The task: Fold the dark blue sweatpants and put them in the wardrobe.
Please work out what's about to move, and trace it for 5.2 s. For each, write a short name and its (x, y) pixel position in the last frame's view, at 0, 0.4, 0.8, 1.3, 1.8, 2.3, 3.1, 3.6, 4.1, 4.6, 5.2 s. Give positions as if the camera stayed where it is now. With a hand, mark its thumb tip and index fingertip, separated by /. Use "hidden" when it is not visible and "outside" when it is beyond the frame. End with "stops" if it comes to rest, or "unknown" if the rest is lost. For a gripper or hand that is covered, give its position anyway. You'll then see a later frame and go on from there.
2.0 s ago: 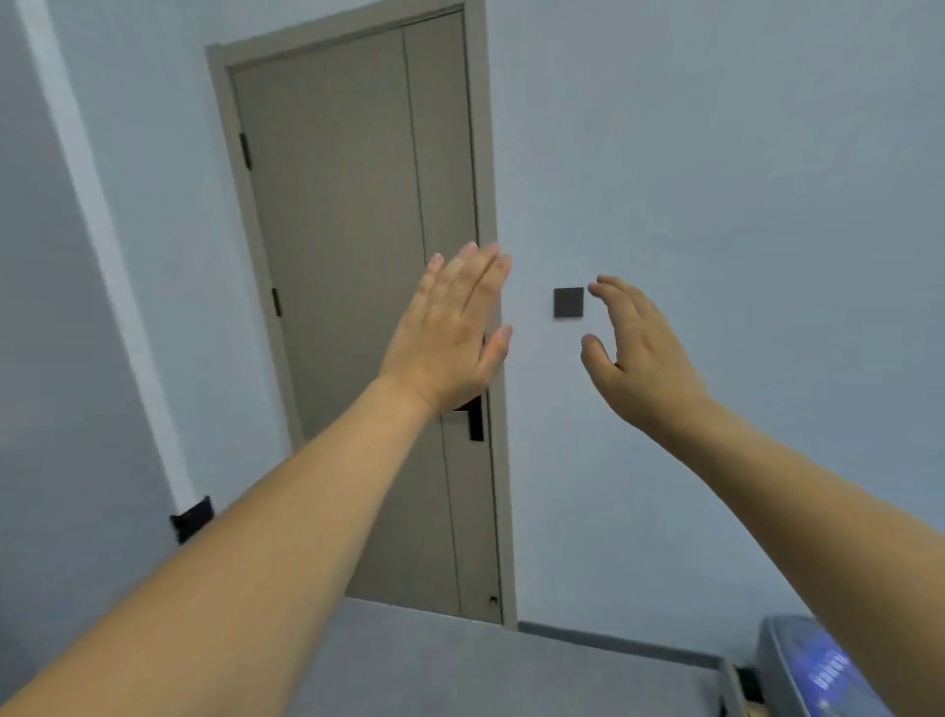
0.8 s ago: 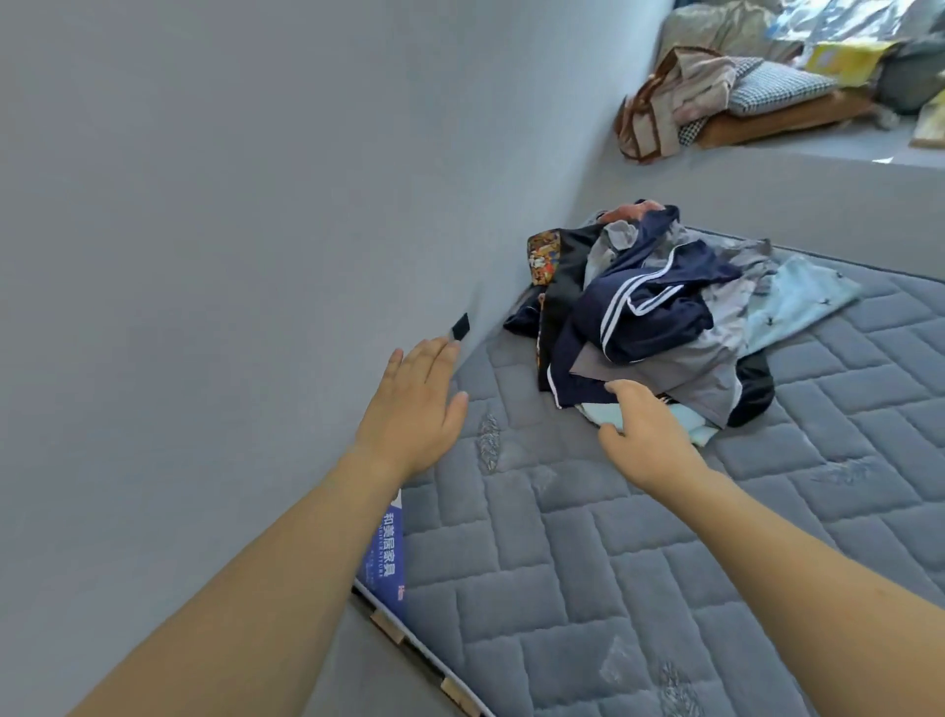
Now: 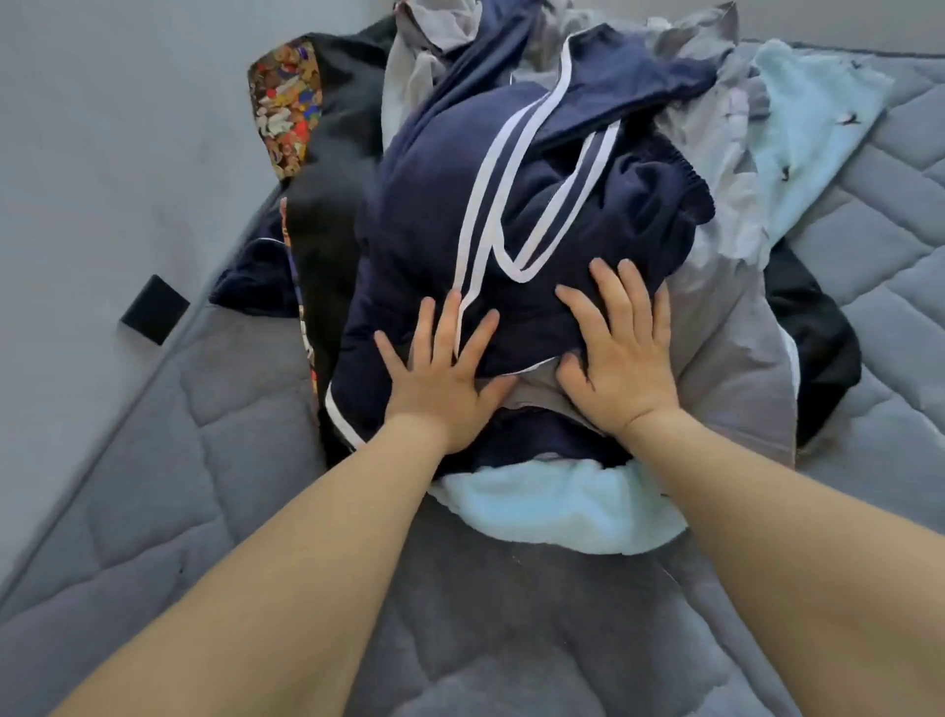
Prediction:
dark blue sweatpants with white stripes: (532, 214) (532, 201) (530, 224) (632, 417) outside outside outside outside outside outside outside
left hand: (511, 374)/(491, 310) (499, 360)/(486, 311) (489, 364)/(492, 313) (560, 641)/(526, 613) outside outside outside outside outside outside outside/(420, 693)
right hand: (569, 352)/(562, 287) (569, 350)/(566, 294) (574, 345)/(571, 307) (696, 609)/(749, 621) outside outside outside outside outside outside outside

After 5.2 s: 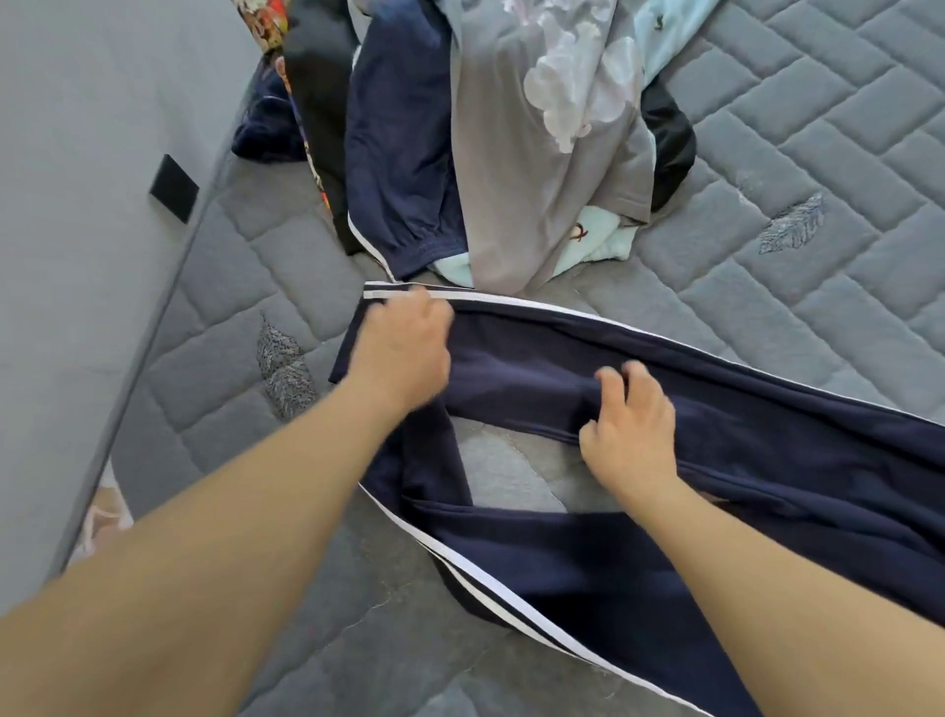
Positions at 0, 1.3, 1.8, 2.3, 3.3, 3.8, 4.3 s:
dark blue sweatpants with white stripes: (709, 480) (760, 530) (725, 517) (814, 597) (781, 504) (745, 472) (618, 434)
left hand: (430, 342)/(431, 319) (363, 456)/(358, 428) outside/(790, 655) outside (695, 469)/(658, 439) (470, 475)/(465, 481) (390, 390)/(368, 387)
right hand: (603, 437)/(608, 383) (630, 517)/(649, 460) outside outside (857, 521)/(889, 454) (609, 460)/(592, 442) (638, 366)/(633, 354)

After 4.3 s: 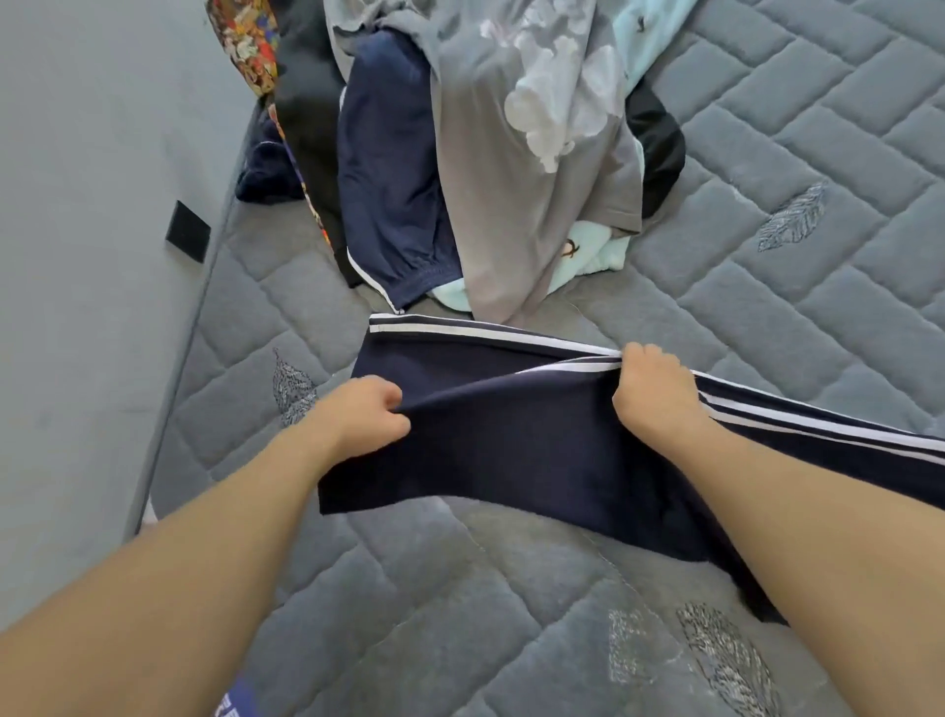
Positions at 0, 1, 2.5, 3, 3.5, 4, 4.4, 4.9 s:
dark blue sweatpants with white stripes: (620, 451) (664, 418) (604, 439) (595, 446) (687, 467) (684, 460) (816, 514) (880, 529)
left hand: (397, 422)/(376, 421) (390, 350)/(369, 357) (404, 327)/(381, 329) (386, 352)/(344, 329) (620, 504)/(622, 444) (828, 520)/(822, 492) (901, 441)/(863, 430) (906, 426)/(866, 430)
right hand: (638, 380)/(633, 367) (587, 377)/(590, 335) (577, 342)/(591, 346) (555, 350)/(572, 314) (801, 485)/(838, 458) outside outside outside

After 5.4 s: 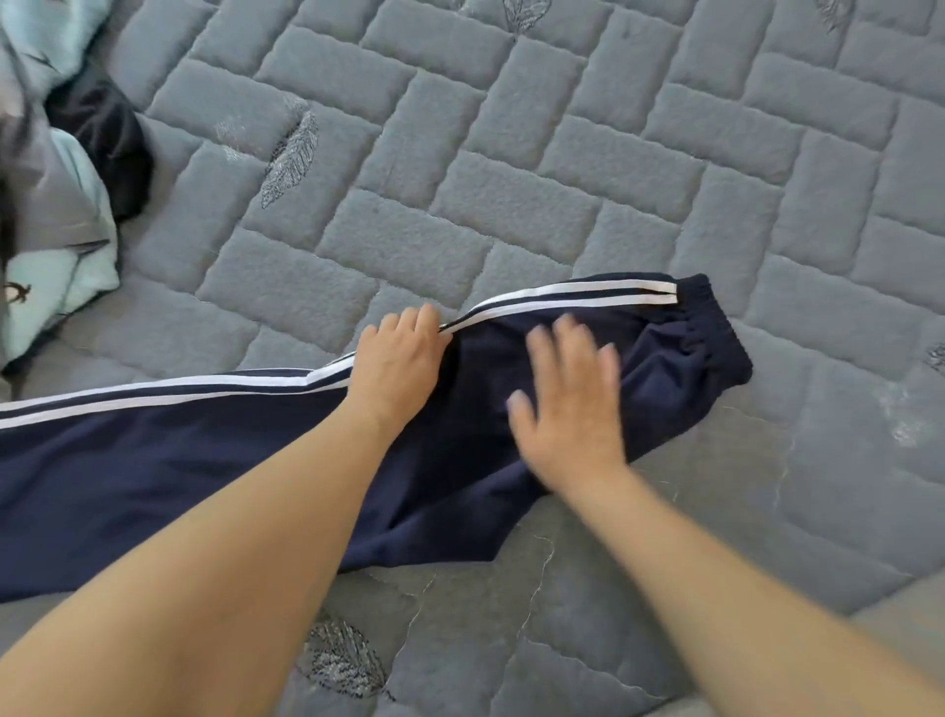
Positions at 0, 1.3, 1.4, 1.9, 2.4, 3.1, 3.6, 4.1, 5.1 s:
dark blue sweatpants with white stripes: (406, 466) (237, 484) (220, 489) (161, 508) (208, 514) (569, 414) (494, 423) (437, 447) (329, 478)
left hand: (440, 338)/(421, 342) outside outside outside outside (658, 288)/(634, 283) (399, 366)/(372, 340) (292, 407)/(262, 405) (153, 392)/(94, 439)
right hand: (521, 397)/(547, 336) (132, 560)/(129, 534) (115, 565)/(125, 542) (31, 602)/(2, 572) (80, 555)/(43, 543) (637, 429)/(627, 447) (555, 439)/(585, 474) (284, 554)/(298, 560) (289, 589)/(272, 613)

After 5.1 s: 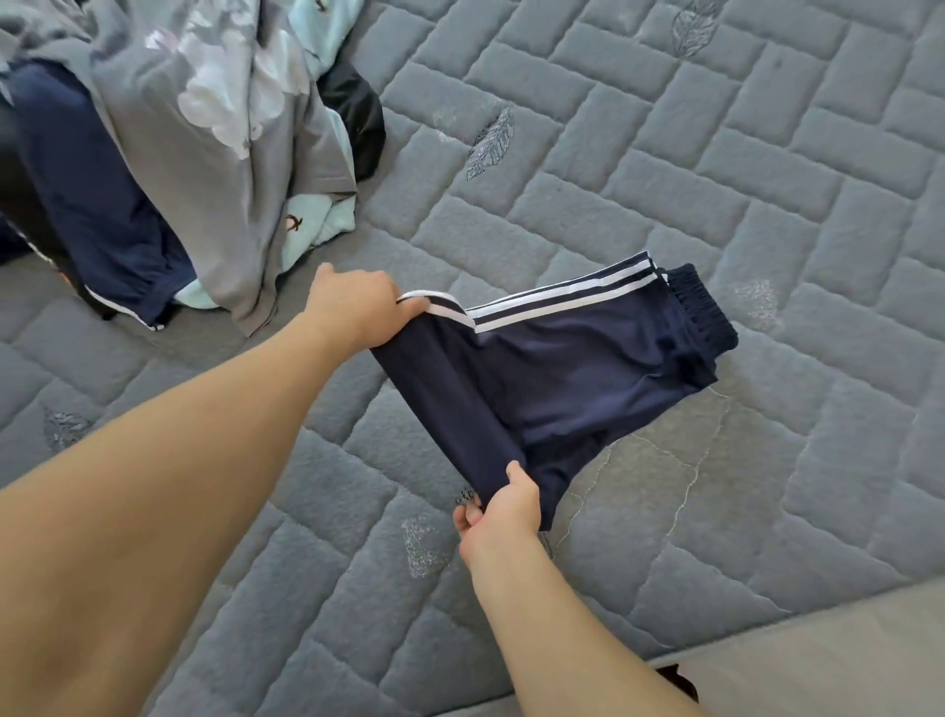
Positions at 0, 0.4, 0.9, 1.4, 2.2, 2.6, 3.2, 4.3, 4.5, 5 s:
dark blue sweatpants with white stripes: (546, 377) (570, 366) (615, 362) (615, 359) (605, 349) (635, 352) outside hidden hidden hidden
left hand: (426, 295)/(377, 326) (487, 272)/(466, 287) (629, 264)/(623, 257) (627, 264)/(589, 257) (591, 264)/(560, 271) (658, 272)/(615, 290) outside unknown
right hand: (502, 461)/(488, 477) (555, 467)/(551, 447) (735, 421)/(716, 398) (695, 348)/(714, 379) (714, 328)/(714, 353) (715, 317)/(702, 330) outside unknown

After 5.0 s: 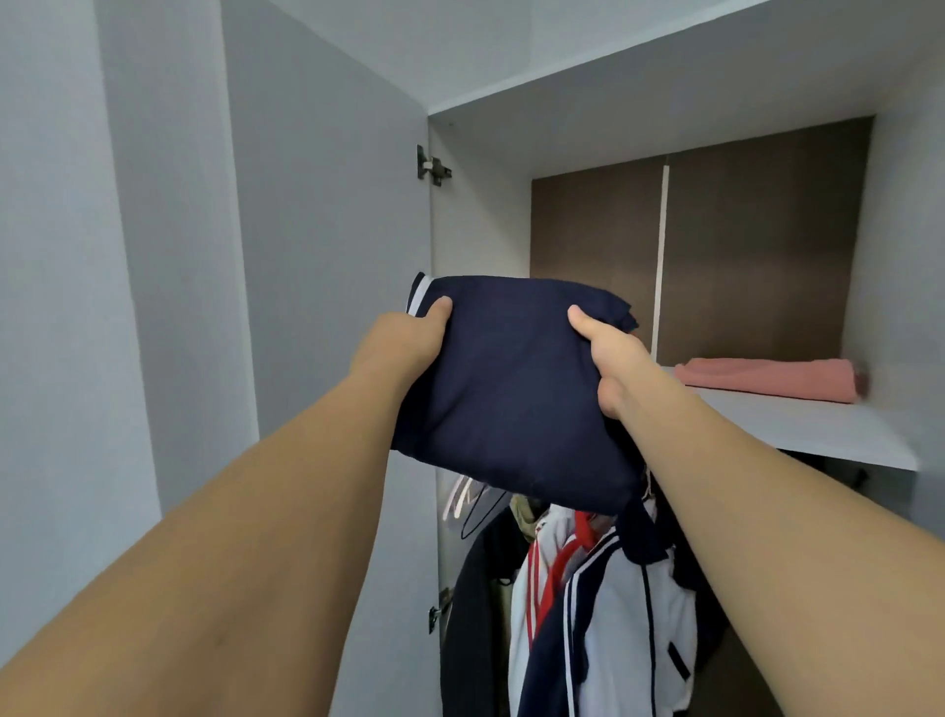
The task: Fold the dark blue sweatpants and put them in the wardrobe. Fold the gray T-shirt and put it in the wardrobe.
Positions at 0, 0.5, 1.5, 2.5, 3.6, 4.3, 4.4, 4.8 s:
dark blue sweatpants with white stripes: (517, 387) (527, 308) (524, 386) (526, 379) (476, 360) hidden hidden hidden
left hand: (443, 301)/(419, 339) (478, 245)/(463, 272) (509, 364)/(500, 359) (511, 357)/(500, 355) (694, 432)/(707, 379) unknown
right hand: (560, 304)/(575, 327) (559, 249)/(575, 263) (566, 373)/(568, 370) (570, 367)/(573, 365) (821, 496)/(869, 427) unknown

